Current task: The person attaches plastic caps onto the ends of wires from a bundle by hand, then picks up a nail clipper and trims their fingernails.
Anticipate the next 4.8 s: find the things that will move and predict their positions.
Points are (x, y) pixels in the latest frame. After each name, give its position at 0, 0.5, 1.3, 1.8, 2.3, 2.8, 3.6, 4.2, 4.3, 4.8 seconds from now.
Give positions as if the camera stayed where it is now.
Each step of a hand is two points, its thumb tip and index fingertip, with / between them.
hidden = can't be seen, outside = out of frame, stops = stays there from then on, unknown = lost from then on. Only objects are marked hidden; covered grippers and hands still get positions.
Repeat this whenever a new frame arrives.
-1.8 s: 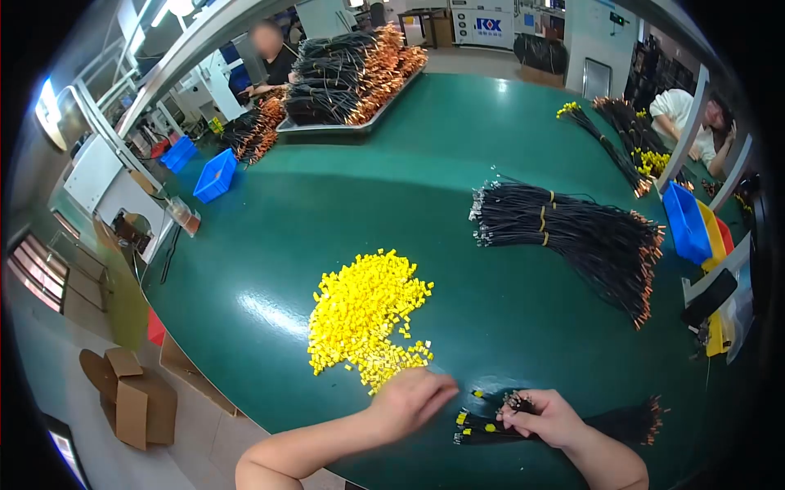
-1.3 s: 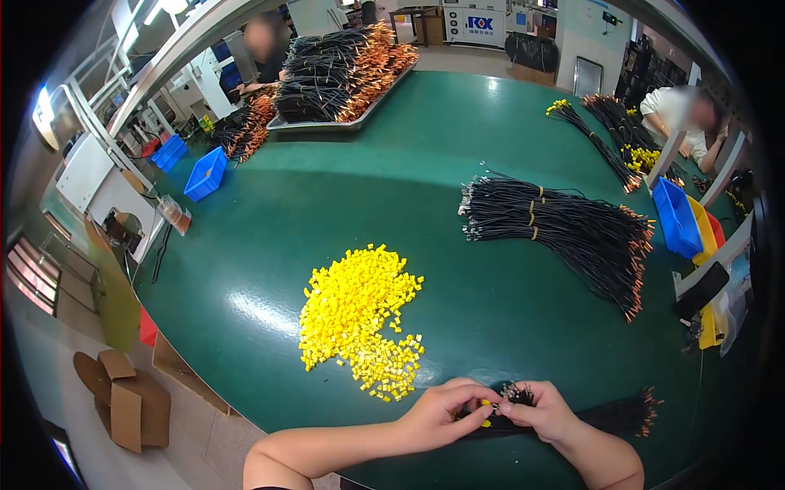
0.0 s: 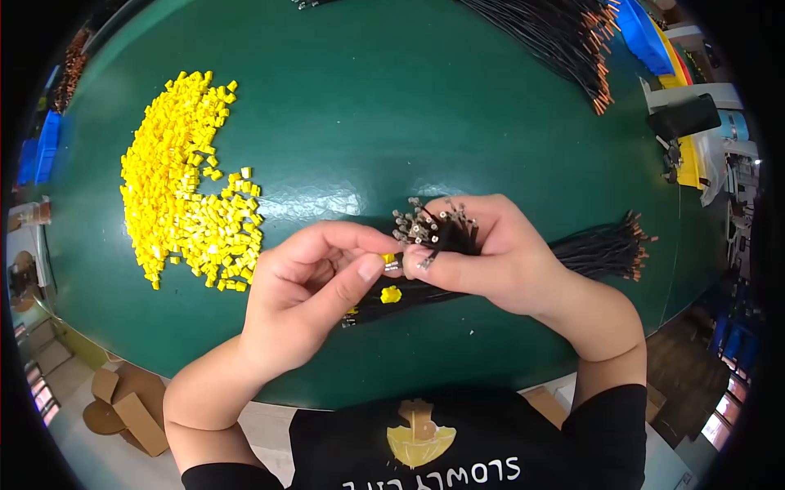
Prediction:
small bundle of black wires with copper tips: (558, 256) (561, 254) (557, 263) (560, 252) (565, 242) (578, 247) (563, 254) (612, 270) (612, 272) (590, 256)
yellow plastic cap: (389, 258) (390, 274) (397, 287) (399, 294) hidden hidden hidden hidden hidden hidden
yellow plastic cap: hidden hidden hidden hidden (254, 188) (357, 257) (381, 283) hidden hidden hidden
left hand: (372, 270)/(388, 239) (372, 280)/(391, 257) (385, 294)/(389, 271) (389, 298)/(390, 280) (257, 198)/(243, 181) (353, 267)/(350, 246) (368, 287)/(382, 267) (368, 295)/(367, 286) (374, 296)/(369, 290) (287, 258)/(267, 233)
right hand: (417, 272)/(412, 268) (420, 275)/(418, 271) (422, 299)/(424, 287) (417, 291)/(409, 282) (411, 282)/(374, 264) (412, 274)/(414, 282) (411, 299)/(420, 284) (413, 300)/(419, 284) (413, 303)/(416, 291) (425, 264)/(391, 249)

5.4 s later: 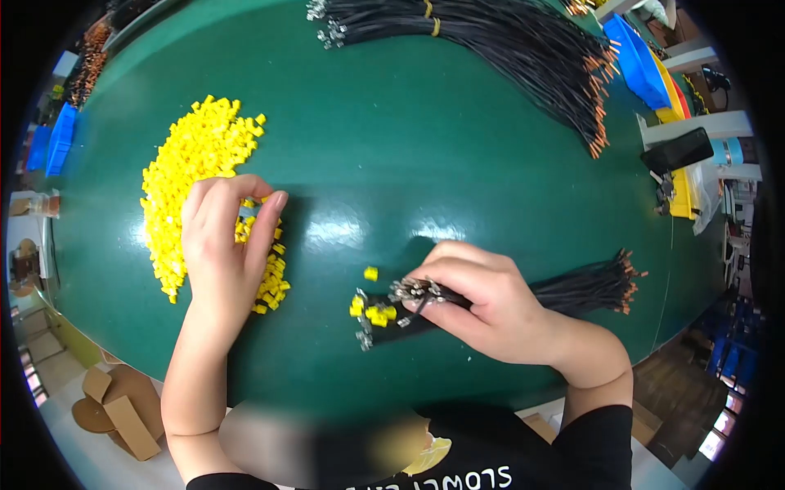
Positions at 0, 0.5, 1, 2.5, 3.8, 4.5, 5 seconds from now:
small bundle of black wires with copper tips: (542, 295) (546, 286) (551, 290) (540, 294) (552, 295) (557, 304) (556, 295)
yellow plastic cap: (266, 200) (389, 289) (395, 311) hidden hidden hidden hidden
yellow plastic cap: hidden hidden hidden hidden (403, 300) (408, 321) hidden
left hand: (284, 205)/(271, 196) (381, 301)/(390, 274) (390, 323)/(398, 300) (289, 234)/(279, 229) (390, 305)/(406, 287) (404, 324)/(406, 306) (335, 309)/(331, 286)
right hand: (423, 295)/(416, 290) (420, 300)/(416, 300) (424, 305)/(423, 302) (413, 292)/(391, 278) (430, 313)/(434, 305) (434, 330)/(429, 321) (439, 321)/(413, 293)

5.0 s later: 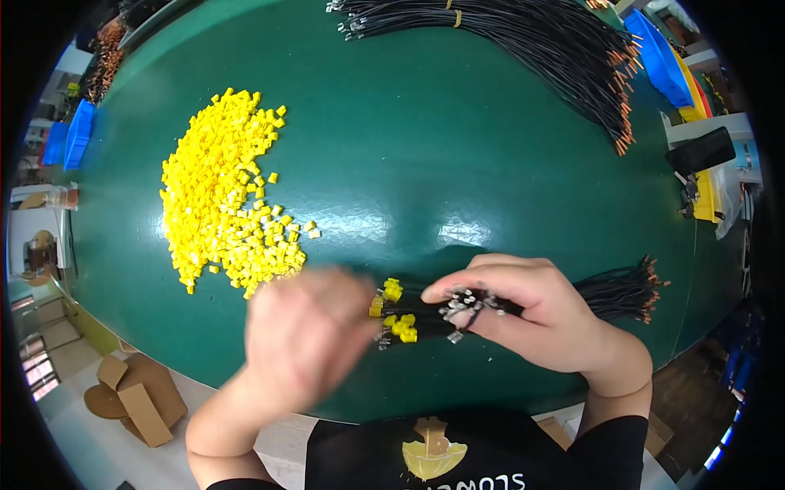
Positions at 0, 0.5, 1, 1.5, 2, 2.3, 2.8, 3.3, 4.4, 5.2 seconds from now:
small bundle of black wires with copper tips: (583, 296) (563, 295) (576, 290) (576, 287) (576, 290) (576, 292) (581, 292) (580, 295) (591, 292) (582, 288)
yellow plastic cap: hidden (327, 228) (414, 280) (424, 291) (429, 305) (435, 306) (431, 316) hidden hidden hidden
yellow plastic cap: hidden hidden (317, 211) (317, 211) (317, 211) (317, 211) (317, 211) (317, 211) (410, 314) (423, 301)
left hand: (355, 304)/(351, 280) (324, 236)/(322, 226) (401, 278)/(411, 260) (413, 290)/(430, 272) (415, 310)/(427, 293) (425, 313)/(436, 296) (430, 324)/(431, 309) (401, 351)/(410, 329) (413, 324)/(418, 308) (413, 303)/(425, 290)
right hand: (461, 320)/(436, 289) (448, 288)/(423, 278) (452, 291)/(446, 288) (450, 305)/(457, 301) (457, 318)/(464, 307) (461, 317)/(466, 304) (459, 329)/(455, 318) (463, 328)/(444, 311) (457, 340)/(446, 325) (453, 308)/(461, 306)

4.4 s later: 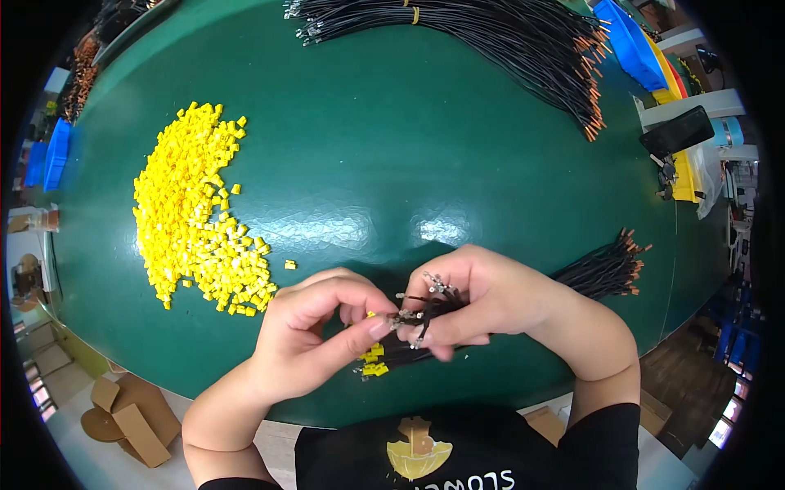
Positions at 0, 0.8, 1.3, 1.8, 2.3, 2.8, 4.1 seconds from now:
small bundle of black wires with copper tips: (562, 282) (551, 278) (544, 291) (556, 283) (555, 284) (552, 286) (550, 279)
yellow plastic cap: (372, 316) (382, 302) (380, 310) (380, 312) (385, 318) (390, 317) hidden
yellow plastic cap: (290, 265) (290, 265) (290, 265) (290, 265) (290, 265) (290, 265) (333, 263)
left hand: (376, 326)/(380, 309) (372, 305)/(384, 291) (374, 318)/(380, 294) (378, 325)/(384, 302) (381, 333)/(391, 307) (385, 327)/(389, 307) (325, 283)/(318, 261)
right hand: (422, 340)/(410, 325) (414, 307)/(423, 305) (411, 326)/(418, 320) (419, 327)/(420, 319) (419, 323)/(421, 316) (418, 325)/(414, 312) (410, 300)/(408, 304)

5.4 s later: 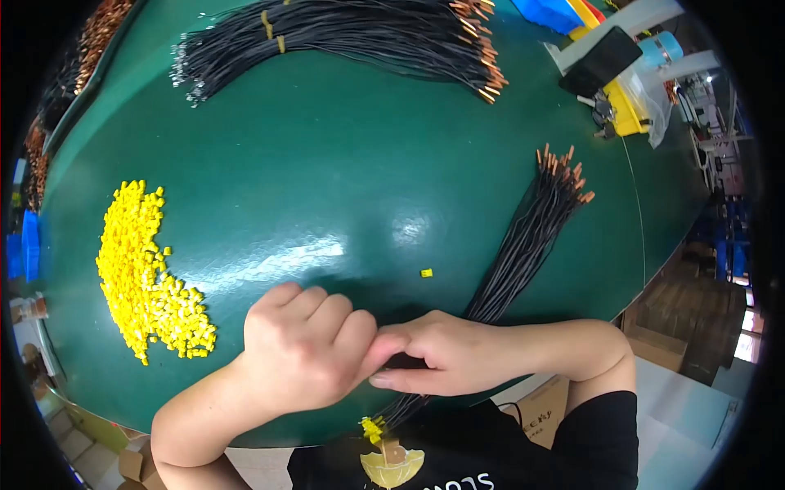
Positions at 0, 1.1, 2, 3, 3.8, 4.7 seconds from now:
small bundle of black wires with copper tips: (488, 304) (507, 277) (431, 267) (429, 274) (440, 270) (438, 265)
yellow plastic cap: (426, 273) (369, 287) (252, 331) (266, 352) hidden hidden
yellow plastic cap: hidden hidden hidden hidden (190, 291) (257, 321)
left hand: (391, 335)/(341, 342) (374, 305)/(377, 290) (249, 339)/(250, 324) (271, 355)/(256, 340) (195, 301)/(182, 287) (253, 331)/(254, 313)
right hand: (380, 378)/(382, 365) (414, 339)/(407, 338) (285, 334)/(281, 331) (285, 352)/(283, 340) (282, 324)/(274, 325) (278, 324)/(275, 321)

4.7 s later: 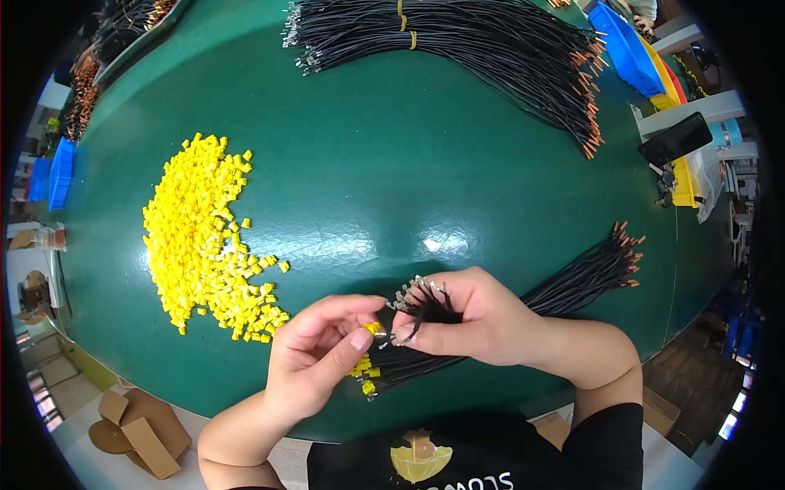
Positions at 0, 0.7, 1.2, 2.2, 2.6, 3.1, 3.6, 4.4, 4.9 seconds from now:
small bundle of black wires with copper tips: (535, 303) (529, 311) (563, 310) (598, 311) (601, 302) (574, 321) stops
blue plastic bin holding red scissors: (626, 50) (626, 50) (626, 50) (626, 50) (626, 50) (626, 50) (633, 42) (645, 55) (673, 73)
yellow plastic cap: (372, 328) (379, 347) (387, 352) hidden hidden hidden hidden hidden hidden
left hand: (365, 338)/(371, 320) (378, 357)/(374, 340) (377, 356)/(374, 347) (369, 363)/(368, 336) (458, 366)/(480, 330) (471, 362)/(486, 330) (468, 360)/(480, 332) (471, 361)/(482, 332) (497, 377)/(519, 362)
right hand: (406, 338)/(399, 334) (411, 346)/(415, 339) (409, 358)/(416, 346) (448, 272)/(445, 291) (562, 215)/(546, 240) (638, 59)/(650, 60) (623, 72)/(624, 68) (628, 65)/(632, 60) (690, 204)/(692, 199)

